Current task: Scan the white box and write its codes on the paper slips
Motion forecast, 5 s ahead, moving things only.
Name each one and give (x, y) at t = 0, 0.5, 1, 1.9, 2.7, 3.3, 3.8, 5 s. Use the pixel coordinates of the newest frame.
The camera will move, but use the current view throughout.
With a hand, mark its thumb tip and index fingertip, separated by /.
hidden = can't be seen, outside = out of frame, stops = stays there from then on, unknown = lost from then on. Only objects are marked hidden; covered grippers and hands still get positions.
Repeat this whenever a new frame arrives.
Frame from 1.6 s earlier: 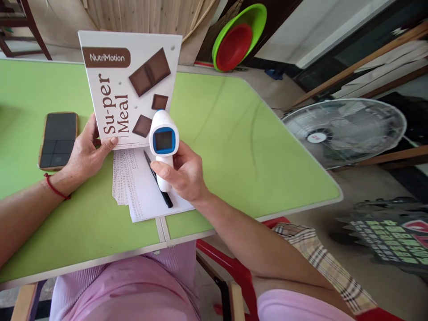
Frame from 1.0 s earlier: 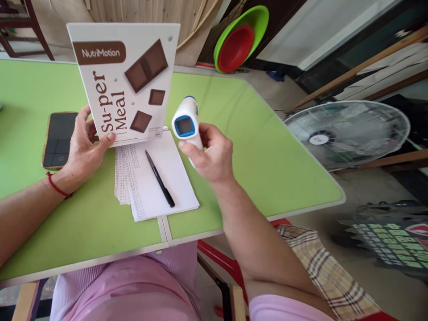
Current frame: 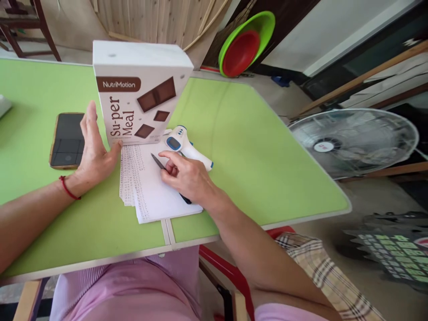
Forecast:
black pen: (169, 176) (208, 174) (186, 176) (183, 175) (184, 174) (188, 173) (201, 171) (174, 179)
left hand: (123, 142)/(105, 106) (126, 162)/(129, 158) (134, 173)/(132, 162) (133, 173)/(130, 160) (133, 173)/(130, 159) (135, 173)/(131, 160) (138, 171)/(136, 158) unknown
right hand: (163, 173)/(155, 162) (174, 167)/(164, 161) (152, 177)/(152, 176) (151, 177)/(151, 178) (152, 175)/(153, 177) (155, 174)/(156, 176) (158, 170)/(159, 174) (182, 160)/(194, 152)

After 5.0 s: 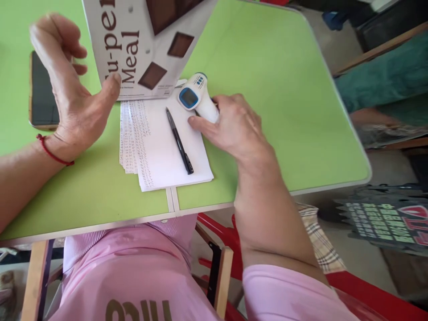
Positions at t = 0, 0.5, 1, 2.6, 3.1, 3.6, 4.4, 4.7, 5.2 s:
white Super Meal box: (144, 45) (140, 3) (135, 8) outside (144, 17) (147, 54) stops
white and blue handheld scanner: (201, 100) (213, 82) (170, 111) (204, 94) (198, 105) (203, 107) stops
black pen: (179, 141) (179, 141) (179, 141) (179, 141) (179, 141) (198, 119) (212, 130) (208, 133) (207, 136)
right hand: (189, 121)/(206, 110) (197, 112)/(190, 111) (167, 125)/(162, 132) (186, 119)/(185, 106) (188, 116)/(199, 108) (191, 126)/(183, 114) (158, 131)/(161, 138) (157, 134)/(159, 139) (155, 135)/(158, 141)

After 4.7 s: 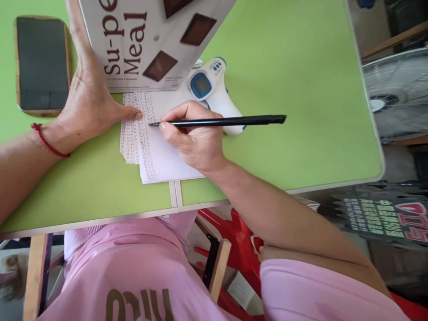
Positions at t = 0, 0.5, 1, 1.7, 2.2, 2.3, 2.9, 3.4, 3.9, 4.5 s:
left hand: (145, 124)/(93, 11) (141, 123)/(95, 1) (142, 120)/outside (140, 123)/(88, 13) (141, 124)/(87, 8) (142, 122)/(89, 5) (141, 123)/(91, 6) (141, 124)/(93, 0) (140, 128)/(95, 5) (140, 127)/(98, 19)

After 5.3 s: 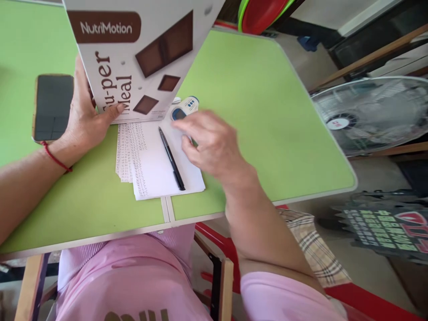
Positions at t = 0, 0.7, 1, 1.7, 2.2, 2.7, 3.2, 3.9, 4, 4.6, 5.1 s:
white Super Meal box: (137, 55) (132, 39) (133, 43) (135, 44) (135, 46) (142, 43) (144, 78) stops
white and blue handheld scanner: (186, 110) (173, 132) (167, 129) (167, 131) (173, 125) (196, 116) (192, 124) stops
black pen: (172, 159) (172, 159) (172, 159) (172, 159) (172, 159) (172, 159) (171, 157) (205, 150) (203, 150) (196, 149) (196, 150)
left hand: (126, 112)/(96, 56) (124, 94)/(113, 87) (132, 115)/(114, 82) (131, 115)/(114, 80) (129, 116)/(117, 86) (125, 115)/(98, 60) (127, 127)/(101, 70) (130, 155)/(82, 74) (130, 153)/(83, 74) (133, 144)/(91, 71) (133, 150)/(102, 76)
right hand: (182, 135)/(171, 127) (163, 148)/(158, 150) (158, 142)/(156, 149) (155, 144)/(158, 152) (159, 149)/(159, 148) (188, 131)/(196, 129) (164, 150)/(159, 138) (170, 134)/(155, 138) (155, 143)/(154, 143) (150, 147)/(155, 152) (150, 148)/(156, 154)

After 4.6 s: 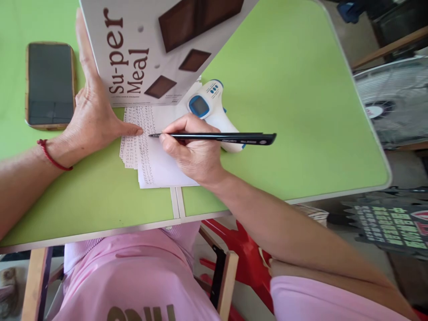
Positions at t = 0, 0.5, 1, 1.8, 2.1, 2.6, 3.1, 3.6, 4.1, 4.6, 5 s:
white Super Meal box: (155, 45) (155, 45) (155, 45) (155, 45) (155, 45) (155, 45) (155, 45) (157, 38) (160, 16) outside outside
white and blue handheld scanner: (214, 109) (214, 109) (214, 109) (214, 109) (214, 109) (214, 109) (214, 109) (214, 109) (209, 106) (237, 84) (203, 114)
black pen: (213, 137) (212, 138) (214, 136) (218, 136) (225, 133) (225, 136) (220, 135) (208, 141) (194, 175) stops
left hand: (138, 131)/(89, 37) (138, 138)/(103, 45) (138, 137)/(96, 40) (137, 136)/(101, 43) (140, 139)/(100, 40) (141, 138)/(104, 47) (142, 138)/(106, 51) (137, 118)/(90, 19) (137, 94)/(99, 7) (126, 85)/(94, 13) (123, 74)/(116, 43)
right hand: (159, 134)/(164, 140) (159, 135)/(165, 143) (161, 135)/(167, 142) (165, 134)/(171, 142) (169, 131)/(174, 138) (170, 130)/(175, 139) (164, 130)/(172, 140) (190, 121)/(176, 120) (200, 127)/(210, 111) (221, 109)/(201, 105) (190, 136)/(181, 138)

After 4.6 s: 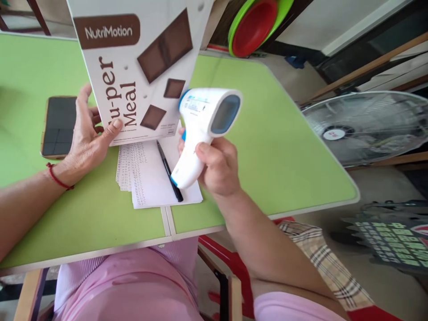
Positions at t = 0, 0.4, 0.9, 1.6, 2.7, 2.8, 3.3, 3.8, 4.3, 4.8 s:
white Super Meal box: (138, 71) (138, 77) (140, 78) (139, 78) (142, 81) stops
white and blue handheld scanner: (199, 129) (175, 151) (165, 151) (163, 152) (166, 152) (165, 154) (163, 156) stops
left hand: (124, 128)/(103, 84) (121, 122)/(117, 100) (122, 123)/(122, 104) (121, 122)/(123, 100) unknown
right hand: (193, 144)/(181, 140) (170, 165)/(167, 164) (156, 165)/(158, 166) (154, 167)/(155, 168) (157, 167)/(158, 168) (156, 168)/(156, 169) (151, 171)/(152, 167) stops

